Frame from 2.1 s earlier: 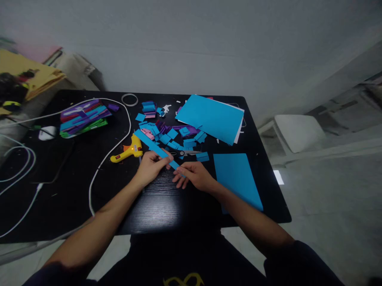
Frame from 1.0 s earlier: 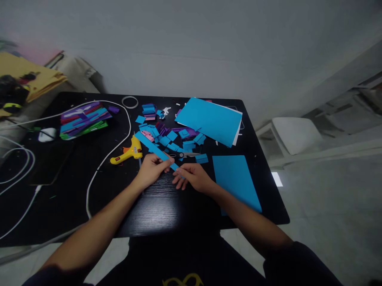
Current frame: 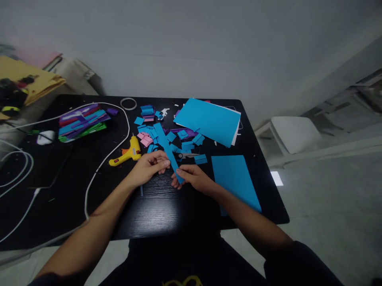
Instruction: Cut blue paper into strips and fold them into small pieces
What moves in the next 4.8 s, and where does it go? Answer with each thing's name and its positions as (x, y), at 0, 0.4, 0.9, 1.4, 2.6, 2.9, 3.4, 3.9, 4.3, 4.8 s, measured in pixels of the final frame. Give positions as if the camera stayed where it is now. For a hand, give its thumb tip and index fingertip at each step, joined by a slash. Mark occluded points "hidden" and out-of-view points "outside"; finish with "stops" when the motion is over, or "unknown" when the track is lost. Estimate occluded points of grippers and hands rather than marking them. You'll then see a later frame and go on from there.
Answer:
bunch of long blue paper strips: (169, 153) (170, 157) (170, 161) (177, 168) (182, 166) (181, 167) (186, 167) (187, 168) (184, 164) (182, 164)
left hand: (171, 161)/(169, 163) (172, 161)/(169, 163) (175, 166)/(171, 164) (180, 172)/(175, 170) (177, 176)/(185, 171) (184, 182)/(189, 174) (186, 183)/(190, 182) (185, 180)/(185, 183) (183, 171)/(178, 179) (182, 171)/(181, 178)
right hand: (174, 170)/(173, 179) (174, 172)/(173, 182) (175, 169)/(173, 173) (178, 168)/(178, 162) (181, 165)/(182, 159) (181, 165)/(180, 157) (190, 153)/(189, 148) (186, 158)/(187, 154) (187, 157)/(182, 157) (185, 160)/(183, 158)

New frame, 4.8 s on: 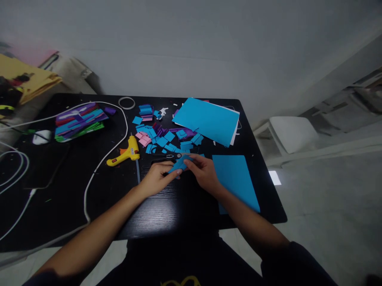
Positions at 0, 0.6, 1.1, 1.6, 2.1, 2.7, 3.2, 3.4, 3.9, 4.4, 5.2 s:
bunch of long blue paper strips: (180, 164) (181, 164) (183, 164) (184, 163) (177, 160) (174, 166) (172, 165) (172, 165) (169, 161) (176, 173) (177, 173)
left hand: (181, 171)/(179, 178) (181, 173)/(174, 179) (182, 178)/(177, 181) (180, 177)/(177, 172) (173, 172)/(179, 167) (166, 170)/(177, 161) (171, 164)/(177, 160) (171, 164)/(176, 160) (170, 160)/(162, 158) (179, 168)/(174, 166) (176, 168)/(177, 166)
right hand: (184, 160)/(181, 158) (186, 157)/(184, 158) (188, 153)/(187, 156) (190, 153)/(188, 154) (190, 182)/(184, 153) (201, 155)/(193, 163) (209, 168)/(200, 172) (201, 171)/(199, 173) (188, 162)/(189, 165) (177, 166)/(182, 164) (177, 167)/(182, 165)

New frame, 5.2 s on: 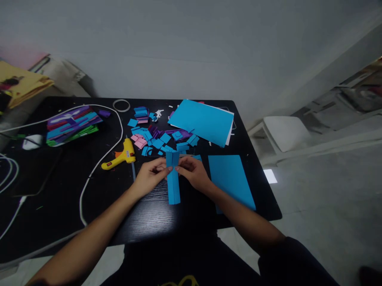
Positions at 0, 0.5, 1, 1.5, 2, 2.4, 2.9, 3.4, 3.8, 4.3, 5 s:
bunch of long blue paper strips: (173, 175) (174, 176) (172, 171) (171, 173) (171, 175) (170, 176) (170, 170) (171, 163) (171, 160) stops
left hand: (173, 169)/(174, 168) (167, 165)/(174, 165) (169, 165)/(170, 157) (169, 168)/(172, 159) (166, 166)/(169, 159) (163, 165)/(169, 159) (161, 162)/(166, 153) (163, 162)/(166, 151) (165, 159)/(164, 157) stops
right hand: (173, 169)/(178, 166) (175, 164)/(175, 162) (172, 172)/(173, 166) (172, 170)/(168, 170) (170, 176)/(168, 170) (169, 179)/(167, 172) (170, 174)/(170, 171) (174, 167)/(174, 161) (179, 159)/(181, 156) stops

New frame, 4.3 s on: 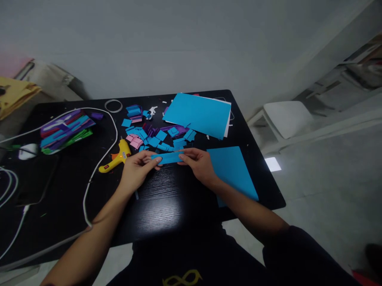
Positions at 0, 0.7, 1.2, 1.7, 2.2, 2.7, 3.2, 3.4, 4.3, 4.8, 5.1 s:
bunch of long blue paper strips: (168, 158) (167, 158) (168, 158) (169, 157) (169, 156) (170, 155) (170, 155) (170, 155) (168, 163) (176, 172) (178, 177)
left hand: (163, 159)/(159, 157) (162, 159)/(158, 157) (161, 160)/(155, 158) (159, 158)/(156, 153) (158, 156)/(157, 157) (162, 157)/(159, 157) (161, 156)/(160, 159) (161, 155)/(159, 160) (160, 156)/(160, 158) (167, 161)/(166, 163) (170, 164)/(169, 165)
right hand: (178, 155)/(178, 152) (178, 155)/(177, 152) (179, 155)/(178, 153) (179, 155)/(178, 152) (179, 154)/(180, 151) (180, 153)/(180, 150) (180, 152)/(181, 150) (180, 152)/(180, 150) (173, 166)/(176, 164) (170, 168)/(175, 169) (174, 164)/(169, 159)

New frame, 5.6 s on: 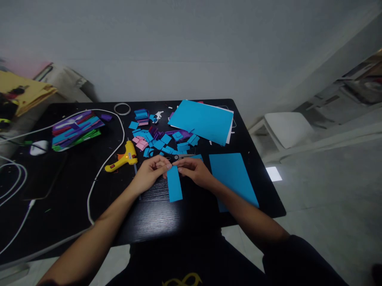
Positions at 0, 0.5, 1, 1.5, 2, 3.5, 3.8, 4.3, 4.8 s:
bunch of long blue paper strips: (174, 184) (175, 178) (175, 166) (174, 165) (175, 168) (174, 163) stops
left hand: (174, 165)/(170, 168) (172, 169)/(173, 166) (173, 165)/(167, 163) (175, 169)/(175, 161) (173, 169)/(174, 165) (167, 162)/(166, 163) stops
right hand: (176, 170)/(172, 165) (178, 166)/(176, 165) (177, 166)/(179, 164) (176, 169)/(175, 162) (176, 170)/(176, 159) (181, 159)/(184, 158) (182, 158)/(185, 158) stops

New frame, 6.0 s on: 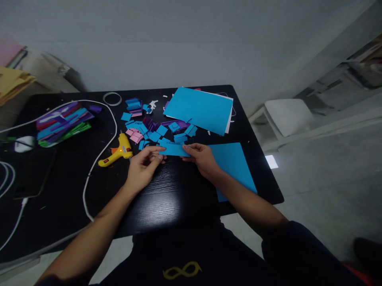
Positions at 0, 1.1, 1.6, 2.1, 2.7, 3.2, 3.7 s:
bunch of long blue paper strips: (174, 149) (175, 150) (175, 154) (179, 176) (172, 162) stops
left hand: (163, 156)/(164, 150) (165, 155)/(163, 160) (162, 155)/(160, 159) (167, 164)/(165, 168) (170, 164)/(169, 166) (173, 164)/(168, 164) (169, 161)/(168, 163)
right hand: (181, 145)/(184, 149) (182, 145)/(185, 147) (185, 140)/(179, 149) (177, 166)/(168, 158) (171, 161)/(174, 161) stops

